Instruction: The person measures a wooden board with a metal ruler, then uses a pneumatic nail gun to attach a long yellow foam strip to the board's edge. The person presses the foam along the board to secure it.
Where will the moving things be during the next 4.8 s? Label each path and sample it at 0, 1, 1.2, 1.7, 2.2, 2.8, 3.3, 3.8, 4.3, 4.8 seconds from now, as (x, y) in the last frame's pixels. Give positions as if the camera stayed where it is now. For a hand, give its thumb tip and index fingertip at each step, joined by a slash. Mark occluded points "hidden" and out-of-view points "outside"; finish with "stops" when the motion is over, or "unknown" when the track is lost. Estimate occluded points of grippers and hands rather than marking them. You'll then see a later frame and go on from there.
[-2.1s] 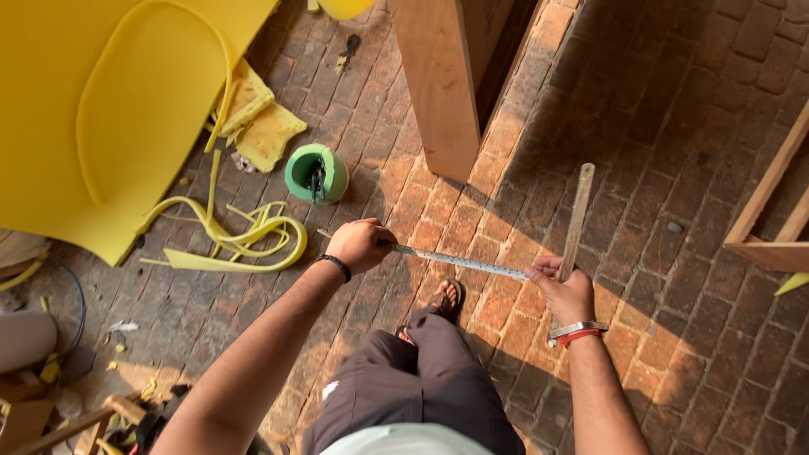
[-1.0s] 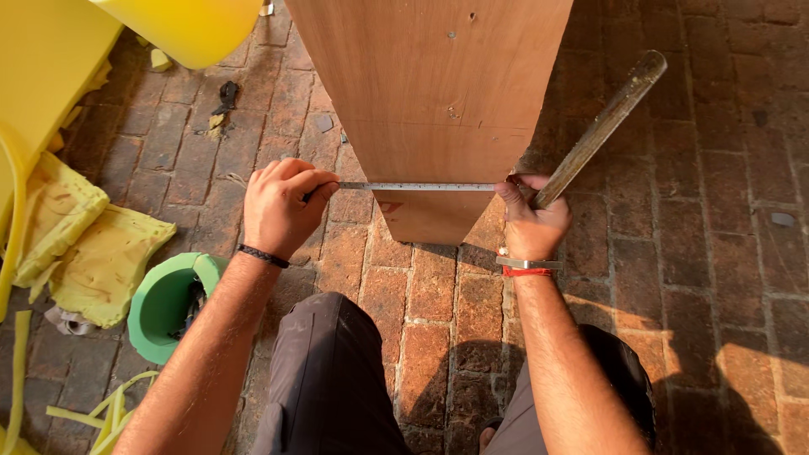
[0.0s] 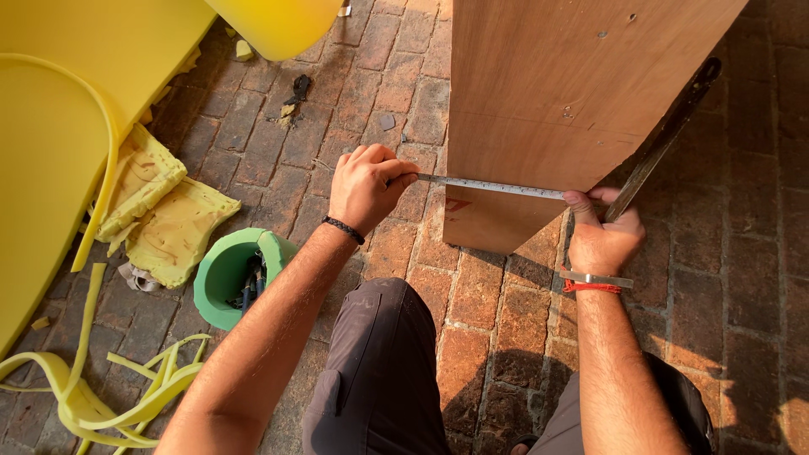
tape measure: (488, 186) (530, 181) (529, 182) (528, 183) (531, 184) (538, 180) (538, 182) (541, 179) (546, 180) (544, 185)
metal ruler: (662, 139) (709, 146) (717, 144) (714, 146) (735, 154) (758, 154) (756, 160) (748, 156) (764, 159) (759, 165)
left hand: (417, 175)/(417, 171) (462, 168)/(466, 164) (463, 171)/(467, 166) (462, 173)/(466, 168) (457, 175)/(458, 171) (468, 170)/(464, 169) (470, 171)/(468, 169) (469, 166)/(471, 165) (471, 165)/(478, 164) (473, 171)/(478, 168)
right hand: (573, 189)/(591, 195) (603, 194)/(623, 185) (602, 195)/(622, 187) (601, 197)/(622, 189) (614, 196)/(631, 188) (625, 195)/(646, 185) (626, 196)/(647, 187) (621, 195)/(643, 186) (627, 194)/(649, 188) (626, 202)/(648, 194)

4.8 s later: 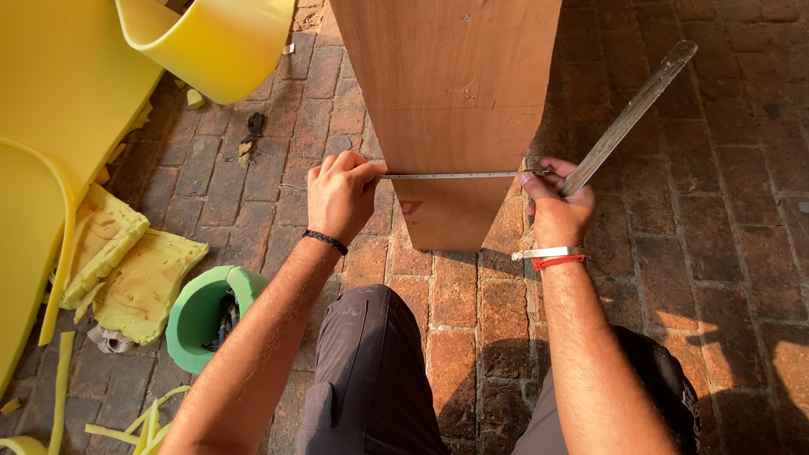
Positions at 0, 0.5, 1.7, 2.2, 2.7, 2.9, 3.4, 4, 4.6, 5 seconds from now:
tape measure: (450, 176) (446, 178) outside hidden hidden hidden hidden hidden hidden hidden
metal ruler: (626, 120) (615, 125) (189, 333) hidden hidden hidden hidden hidden hidden hidden

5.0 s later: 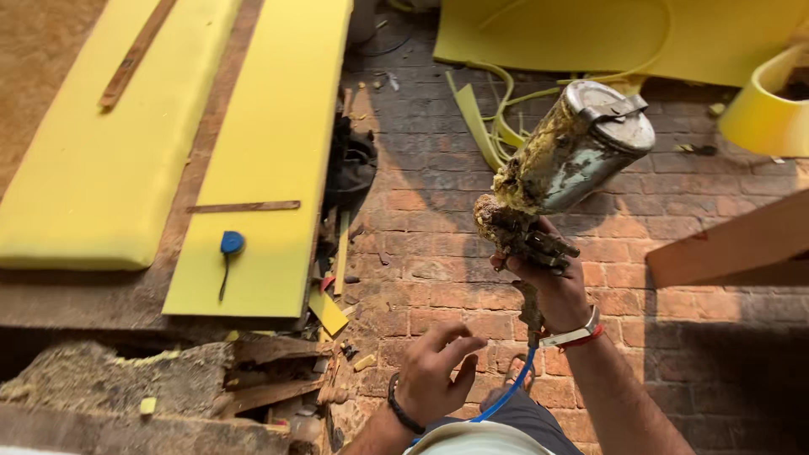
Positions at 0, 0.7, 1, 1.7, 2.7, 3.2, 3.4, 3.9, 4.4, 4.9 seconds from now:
metal pneumatic spray gun: (556, 174) outside outside outside outside outside outside outside outside outside
blue air hose: (508, 394) outside outside outside outside outside outside outside outside outside
left hand: (473, 357)/(483, 339) outside outside outside outside outside outside outside outside outside
right hand: (512, 262)/(518, 215) outside outside outside outside outside outside outside outside outside

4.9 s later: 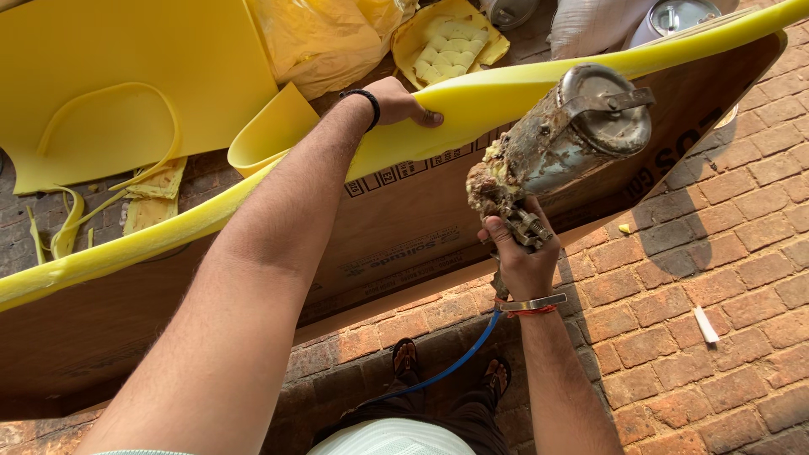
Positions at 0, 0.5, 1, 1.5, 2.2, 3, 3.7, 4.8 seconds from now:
metal pneumatic spray gun: (546, 152) (566, 145) (578, 145) (567, 142) (586, 139) (587, 151) (582, 147) (509, 99)
long yellow foam strip: (404, 133) (405, 132) (404, 130) (402, 132) (413, 112) (387, 169) (389, 113) (404, 109)
blue air hose: (453, 367) (460, 358) (463, 356) (464, 347) (474, 347) (511, 344) (513, 350) (452, 315)
left hand: (441, 125)/(414, 109) (442, 122)/(415, 108) (441, 119)/(417, 107) (437, 118)/(414, 111) (438, 128)/(415, 111) (426, 156)/(429, 145) (417, 113)/(413, 106) (425, 112)/(418, 96)
right hand: (492, 218)/(499, 203) (505, 209)/(512, 198) (515, 205)/(522, 196) (506, 203)/(515, 193) (524, 207)/(530, 189) (535, 210)/(537, 200) (532, 213)/(536, 199) (468, 175)/(485, 149)

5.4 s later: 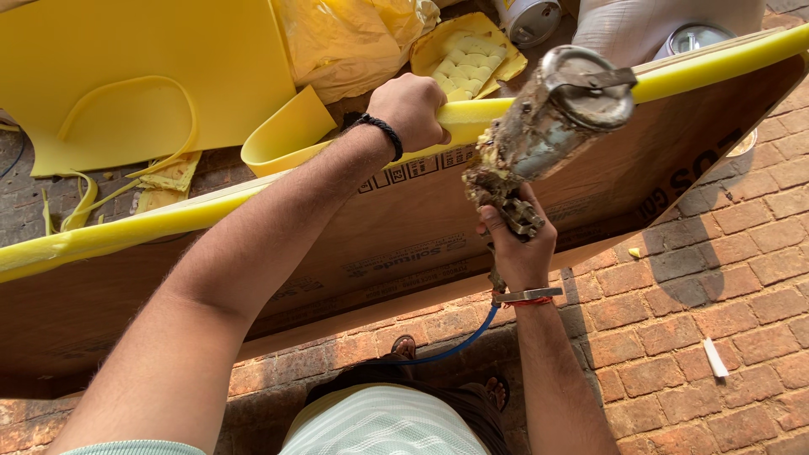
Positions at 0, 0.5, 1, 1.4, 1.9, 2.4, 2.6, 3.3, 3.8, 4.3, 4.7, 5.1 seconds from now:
metal pneumatic spray gun: (537, 135) (582, 154) (587, 158) (573, 152) (567, 154) (557, 150) (557, 149) (568, 156) (570, 163) outside outside outside
long yellow foam strip: (423, 126) (439, 133) (438, 130) (435, 130) (424, 124) (429, 138) (416, 141) (425, 121) (434, 117) (427, 135) (485, 134) (566, 126)
blue air hose: (455, 348) (476, 355) (483, 359) (478, 361) (479, 363) (476, 356) (475, 357) (488, 366) (490, 365) (625, 407) (790, 361) outside
left hand: (444, 140)/(438, 121) (442, 154)/(436, 136) (437, 138)/(430, 124) (433, 146)/(427, 132) (425, 144)/(418, 109) (441, 170)/(427, 145) (435, 135)/(430, 126) (456, 125)/(426, 114) (465, 138)/(437, 124) (451, 163)/(423, 110) (513, 153)/(486, 103) (749, 114)/(744, 49)
right hand: (485, 207)/(500, 183) (520, 219)/(529, 200) (524, 221)/(533, 202) (516, 219)/(525, 199) (512, 222)/(522, 200) (503, 218)/(514, 199) (503, 217)/(511, 198) (517, 226)/(524, 205) (519, 228)/(525, 210) (716, 236)/(720, 218) outside outside

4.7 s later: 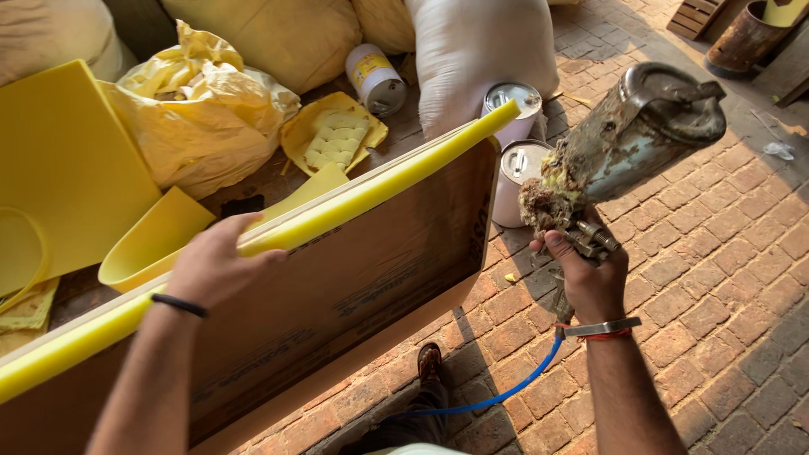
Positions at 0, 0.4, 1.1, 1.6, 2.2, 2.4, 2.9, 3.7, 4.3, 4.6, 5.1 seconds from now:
metal pneumatic spray gun: (607, 158) (632, 83) outside outside (244, 106) (233, 120) (216, 153) (120, 160) (68, 215) outside (34, 292)
long yellow foam strip: (278, 236) (316, 230) (317, 172) stops
blue air hose: (506, 396) (558, 290) (569, 134) (473, 111) (437, 87) (428, 90) (365, 78) (345, 107) (325, 129) (287, 149) (258, 136)
left hand: (284, 258)/(260, 216) (472, 185)/(452, 139) (465, 130)/(443, 109) (496, 205)/(494, 230) (433, 127)/(448, 140) (425, 130)/(441, 136) (375, 119)/(399, 116) (352, 146)/(377, 145) (327, 153)/(355, 153) (290, 170)/(319, 167) (271, 162)/(300, 156)
right hand: (549, 229)/(552, 210) (586, 149)/(586, 134) (511, 6)/(468, 19) outside/(303, 17) (311, 101)/(277, 125) (306, 113)/(270, 136) (266, 128)/(241, 156) (195, 146)/(165, 167) (141, 187)/(122, 205) (83, 233)/(59, 255) (113, 242)/(103, 270)

